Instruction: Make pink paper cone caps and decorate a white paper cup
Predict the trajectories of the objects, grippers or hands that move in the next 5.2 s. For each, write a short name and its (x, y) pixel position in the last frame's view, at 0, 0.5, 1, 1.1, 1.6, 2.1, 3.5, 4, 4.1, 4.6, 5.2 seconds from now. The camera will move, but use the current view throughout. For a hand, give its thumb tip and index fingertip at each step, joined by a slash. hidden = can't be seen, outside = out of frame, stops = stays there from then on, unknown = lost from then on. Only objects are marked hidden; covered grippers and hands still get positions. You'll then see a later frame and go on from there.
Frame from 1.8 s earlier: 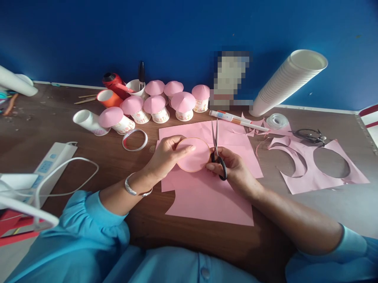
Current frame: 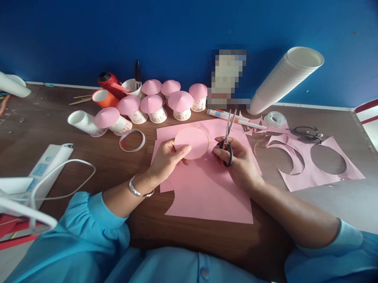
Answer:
pink paper circle: (191, 144) (188, 139) (197, 148) (198, 152) (189, 159) (183, 157) (182, 157) (182, 157) (182, 157) (181, 156) (192, 153)
black-handled scissors: (226, 140) (221, 145) (223, 142) (227, 141) (222, 143) (208, 160) (208, 160) (207, 160) (208, 160) (208, 160) (218, 148)
left hand: (193, 146)/(189, 154) (192, 144)/(191, 144) (203, 154)/(204, 145) (204, 158)/(205, 149) (196, 149)/(192, 153) (190, 145)/(187, 148) (189, 145)/(185, 148) (189, 145)/(186, 148) (189, 145)/(186, 148) (189, 144)/(183, 147) (194, 142)/(188, 149)
right hand: (214, 149)/(216, 141) (208, 157)/(211, 146) (209, 155)/(214, 144) (213, 153)/(217, 141) (211, 154)/(211, 145) (202, 177)/(199, 169) (204, 178)/(196, 167) (205, 178)/(195, 167) (205, 178)/(196, 168) (206, 174)/(198, 167) (205, 164)/(208, 151)

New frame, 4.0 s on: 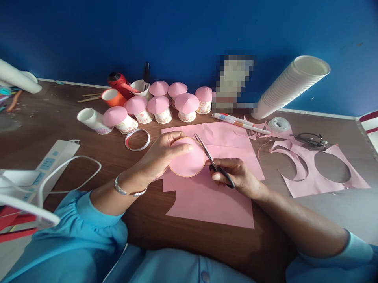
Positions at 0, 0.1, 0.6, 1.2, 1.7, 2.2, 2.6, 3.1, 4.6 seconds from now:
pink paper circle: (188, 157) (188, 157) (187, 157) (197, 154) (199, 148) (203, 149) (206, 160) (208, 149) (206, 134)
black-handled scissors: (212, 162) (213, 162) (213, 162) (223, 151) (227, 147) (229, 146) (228, 147) (233, 145) (235, 156)
left hand: (196, 146)/(192, 149) (196, 146)/(191, 149) (195, 145)/(189, 148) (200, 144)/(193, 150) (205, 149)/(200, 151) (201, 150)/(201, 149) (194, 152)/(205, 150) (212, 151)/(206, 150) (208, 133)/(205, 137)
right hand: (209, 179)/(199, 168) (210, 179)/(200, 169) (211, 175)/(202, 169) (210, 165)/(212, 152) (215, 158)/(216, 149) (216, 157)/(219, 146) (216, 159)/(216, 149) (219, 156)/(223, 142) (230, 167)/(225, 162)

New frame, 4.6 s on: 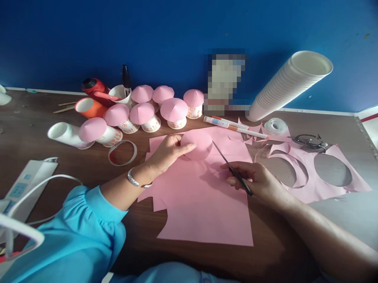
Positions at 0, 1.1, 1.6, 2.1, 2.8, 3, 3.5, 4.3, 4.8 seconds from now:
black-handled scissors: (230, 167) (232, 178) stops
left hand: (199, 145)/(196, 148) (202, 149)/(196, 154) stops
right hand: (225, 182)/(220, 174) (225, 187)/(220, 176) (226, 185)/(219, 175) (225, 186)/(221, 177) (226, 184)/(223, 178) (226, 183)/(223, 177) (229, 183)/(223, 176) (224, 187)/(218, 177) (225, 189)/(216, 178)

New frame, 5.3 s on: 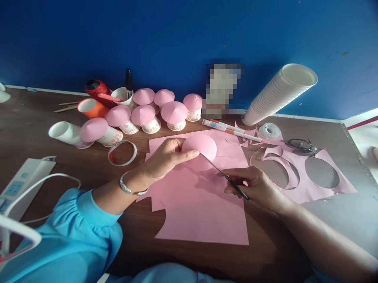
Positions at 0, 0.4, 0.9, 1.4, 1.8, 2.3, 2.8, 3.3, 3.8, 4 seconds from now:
pink paper circle: (199, 149) (192, 141) (197, 146) (190, 152) (187, 167) (192, 183) (186, 194) (183, 199) (186, 203) (185, 206)
black-handled scissors: (227, 177) (223, 172) (220, 181) (230, 168) (226, 171) (226, 177) (225, 186) stops
left hand: (202, 152)/(202, 151) (193, 141)/(197, 141) (198, 147)/(198, 149) (193, 154)/(193, 151) (189, 171)/(187, 165) (200, 192)/(202, 178) (190, 185)/(180, 191) (194, 192)/(184, 195) (199, 193)/(191, 197) (200, 196)/(193, 199)
right hand: (223, 187)/(214, 179) (230, 175)/(227, 172) (239, 182)/(226, 176) (242, 174)/(242, 165) (235, 175)/(232, 174) (201, 195)/(203, 188) (195, 198)/(204, 203) (193, 195)/(200, 195) (194, 200)/(200, 202) (193, 203)/(201, 207)

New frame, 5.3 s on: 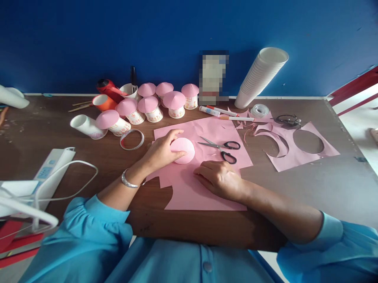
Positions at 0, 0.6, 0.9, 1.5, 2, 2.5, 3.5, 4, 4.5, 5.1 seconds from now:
glue stick: (210, 111) (210, 111) (208, 109) (198, 131) (199, 128) (199, 127) (220, 103) (213, 116) (223, 147) (198, 174)
clear glue stick cap: hidden hidden hidden (186, 132) (186, 131) (186, 130) (181, 130) (183, 128) (180, 125) (180, 125)
large pink paper sheet with a curved notch: (205, 181) (205, 181) (205, 181) (205, 181) (205, 181) (205, 181) (205, 181) (205, 181) (205, 181) (197, 181)
left hand: (183, 153)/(182, 133) (185, 154)/(190, 153) (186, 154)/(188, 152) (189, 136)/(189, 132) (191, 137)/(189, 131) (191, 137)/(189, 132) (186, 136)/(185, 130) (182, 132)/(188, 122) (183, 147)/(182, 144) (181, 150)/(178, 150)
right hand: (198, 173)/(199, 177) (219, 140)/(217, 142) (214, 111)/(213, 112) (198, 134)/(194, 133) (198, 131)/(194, 130) (200, 129)/(197, 130) (221, 109)/(218, 107) (216, 114)/(211, 116) (226, 150)/(219, 149) (198, 186)/(190, 177)

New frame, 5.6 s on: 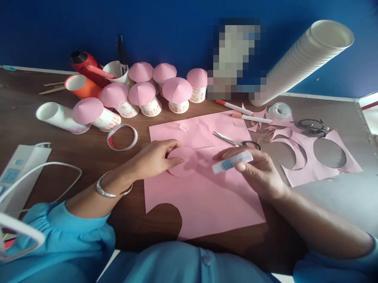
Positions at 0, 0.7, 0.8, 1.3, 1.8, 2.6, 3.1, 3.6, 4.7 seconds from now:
glue stick: (232, 162) (212, 176) (207, 184) (219, 165) (211, 159) (214, 151) (208, 156) (203, 159) (206, 160)
left hand: (184, 158)/(176, 159) (188, 154)/(179, 160) (186, 155)/(181, 159) (183, 157)/(185, 147) (186, 158)/(186, 149) (192, 155)/(189, 152) (191, 155)/(190, 152) (195, 155)/(190, 153) (191, 155)/(189, 152)
right hand: (234, 164)/(223, 159) (209, 187)/(201, 172) (205, 197)/(197, 180) (217, 174)/(212, 164) (205, 161)/(205, 158) (206, 153)/(208, 151) (200, 159)/(203, 156) (198, 162)/(200, 160) (199, 161)/(202, 160)

